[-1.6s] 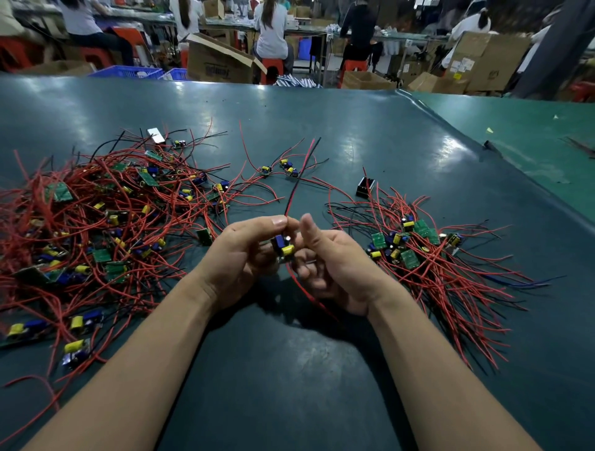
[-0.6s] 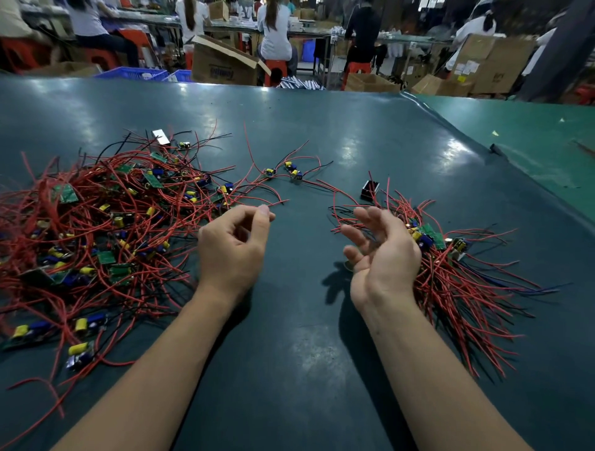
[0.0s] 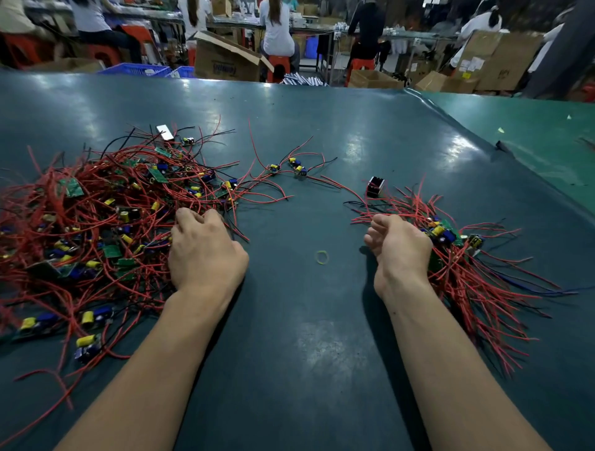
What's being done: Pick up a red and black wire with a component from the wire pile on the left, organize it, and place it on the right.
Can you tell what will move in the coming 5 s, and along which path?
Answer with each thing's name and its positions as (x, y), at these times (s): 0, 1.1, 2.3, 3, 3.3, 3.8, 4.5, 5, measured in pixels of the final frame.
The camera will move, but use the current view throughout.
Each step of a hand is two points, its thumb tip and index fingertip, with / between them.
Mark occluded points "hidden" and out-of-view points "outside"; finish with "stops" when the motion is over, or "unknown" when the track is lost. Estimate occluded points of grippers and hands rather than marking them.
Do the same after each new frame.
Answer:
small circuit board with red and black wires: hidden (313, 232) (302, 229) (303, 225) (300, 224) (301, 227) (295, 214) (309, 230)
left hand: (224, 240)/(212, 222) (315, 237)/(307, 214) (296, 224)/(297, 221) (292, 217)/(298, 224) (291, 216)/(292, 220) (293, 219)/(293, 223) (287, 210)/(287, 207) (301, 224)/(301, 227)
right hand: (378, 220)/(375, 218) (318, 221)/(319, 203) (323, 214)/(324, 215) (310, 217)/(307, 216) (326, 209)/(323, 215) (386, 196)/(381, 203) (305, 217)/(293, 234) (343, 204)/(344, 210)

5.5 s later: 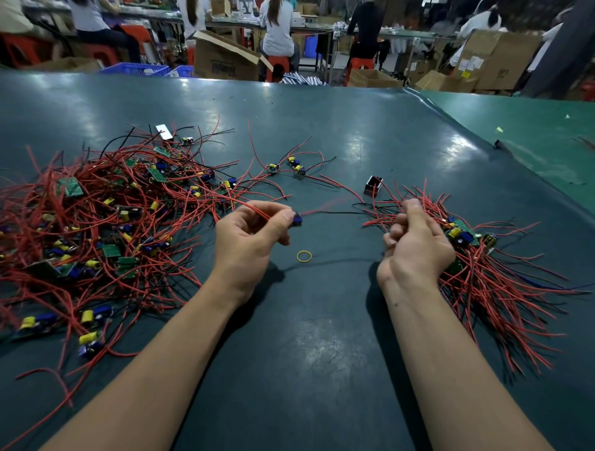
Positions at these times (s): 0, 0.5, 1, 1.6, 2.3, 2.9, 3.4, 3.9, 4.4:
small circuit board with red and black wires: (295, 219) (277, 243) (291, 253) (304, 263) (299, 276) (298, 274) (290, 237) (381, 172) (429, 226)
left hand: (287, 213)/(289, 213) (292, 210)/(313, 220) (314, 228)/(324, 247) (320, 237)/(326, 252) (325, 256)/(323, 270) (317, 250)/(322, 267) (291, 209)/(299, 211) (237, 186)/(255, 189) (247, 192)/(261, 194)
right hand: (404, 200)/(401, 207) (325, 210)/(312, 222) (333, 209)/(323, 212) (333, 212)/(330, 217) (350, 208)/(347, 203) (366, 200)/(357, 203) (287, 250)/(286, 252) (368, 180)/(364, 176) (432, 222)/(416, 219)

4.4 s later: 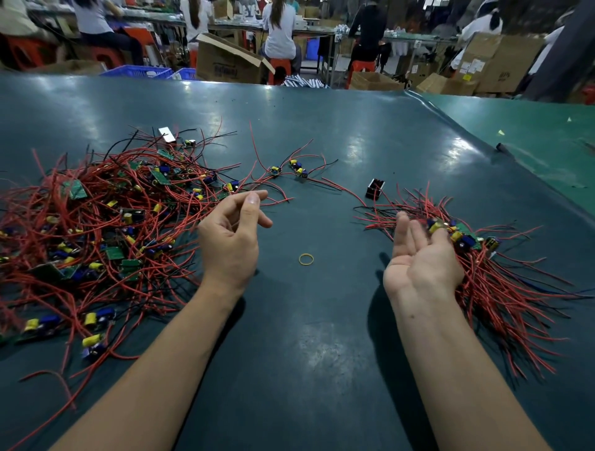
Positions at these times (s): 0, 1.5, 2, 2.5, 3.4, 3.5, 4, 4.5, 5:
small circuit board with red and black wires: hidden hidden (328, 211) (302, 220) (302, 221) (306, 222) (301, 221) (307, 226) (311, 234)
left hand: (250, 195)/(263, 197) (294, 229)/(299, 232) (323, 233)/(322, 237) (294, 219)/(294, 218) (295, 215)/(299, 218) (302, 223)/(300, 221) (300, 227)/(292, 225) (309, 235)/(298, 232) (310, 241)/(304, 240)
right hand: (435, 226)/(418, 223) (292, 249)/(306, 202) (340, 202)/(328, 214) (314, 224)/(314, 214) (316, 219)/(310, 217) (316, 217)/(311, 221) (350, 204)/(343, 216) (370, 202)/(366, 211) (395, 205)/(404, 209)

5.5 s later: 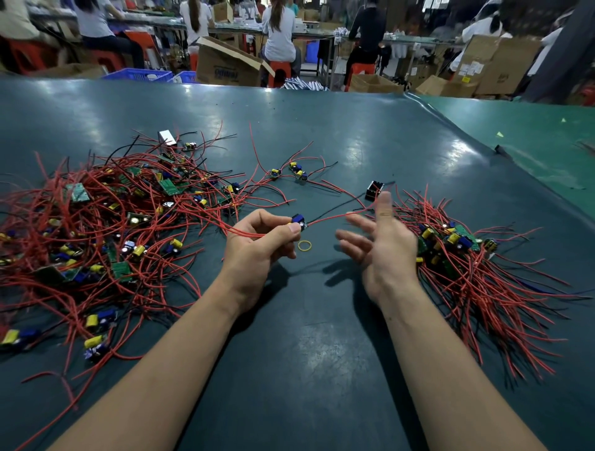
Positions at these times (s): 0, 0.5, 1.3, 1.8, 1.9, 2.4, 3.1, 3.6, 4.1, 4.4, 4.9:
small circuit board with red and black wires: (297, 222) (302, 226) (262, 203) (300, 239) (307, 250) (311, 266) (311, 285) (307, 284) (311, 269) (303, 255) (435, 221)
left hand: (298, 231)/(289, 227) (306, 235)/(292, 230) (243, 202)/(253, 193) (298, 224)/(311, 220) (309, 233)/(320, 236) (316, 244)/(322, 251) (326, 265)/(322, 276) (326, 268)/(322, 276) (329, 253)/(325, 257) (310, 224)/(319, 237) (248, 196)/(266, 206)
right hand: (376, 192)/(364, 210) (350, 209)/(351, 216) (376, 190)/(359, 221) (341, 206)/(327, 221) (315, 218)/(302, 233) (312, 230)/(316, 235) (354, 207)/(362, 211) (355, 213)/(362, 218) (368, 198)/(359, 220) (302, 247)/(296, 271) (425, 200)/(400, 210)

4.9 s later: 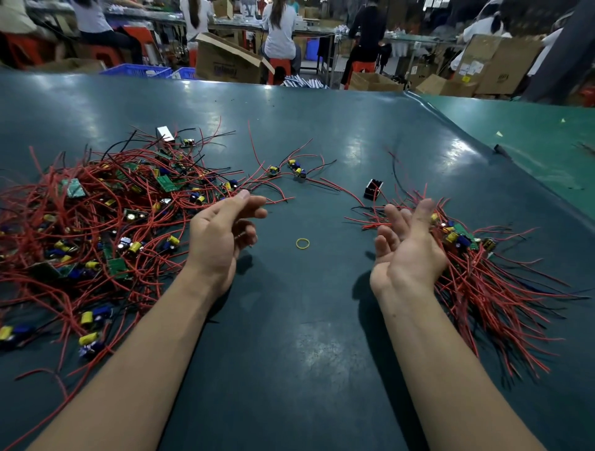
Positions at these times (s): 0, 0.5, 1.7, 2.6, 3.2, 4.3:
small circuit board with red and black wires: (433, 219) (411, 238) stops
small circuit board with red and black wires: (170, 243) hidden (336, 221) (310, 232) (304, 229) (308, 235)
left hand: (245, 193)/(263, 203) (234, 218)/(227, 208) (306, 236)/(328, 225) (288, 220)/(293, 220) (296, 226)/(280, 219) (311, 244)/(313, 228)
right hand: (423, 198)/(398, 208) (355, 215)/(347, 213) (332, 199)/(307, 211) (322, 211)/(321, 212) (311, 220)/(308, 227) (312, 218)/(312, 223)

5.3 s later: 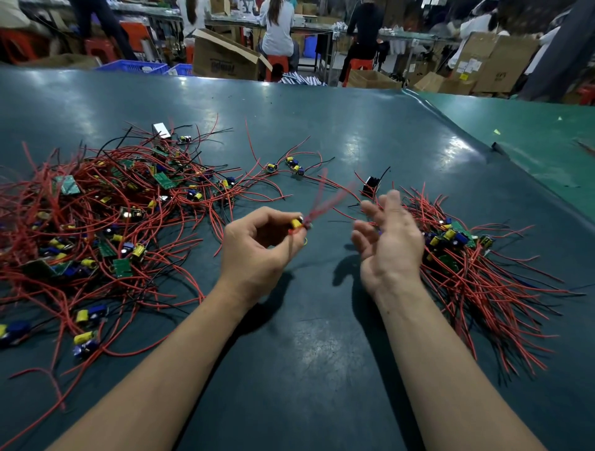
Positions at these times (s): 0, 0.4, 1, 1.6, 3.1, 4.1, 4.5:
small circuit board with red and black wires: (299, 224) (301, 228) (307, 235) (274, 208) (302, 221) (307, 228) (302, 224)
left hand: (308, 232)/(302, 220) (309, 236)/(302, 226) (313, 246)/(311, 236) (280, 215)/(274, 198) (304, 216)/(290, 227) (312, 221)/(301, 237) (307, 215)/(300, 234)
right hand: (385, 194)/(375, 201) (335, 207)/(332, 215) (315, 217)/(318, 224) (304, 220)/(314, 196) (331, 209)/(329, 207) (362, 206)/(361, 199) (360, 200)/(356, 197)

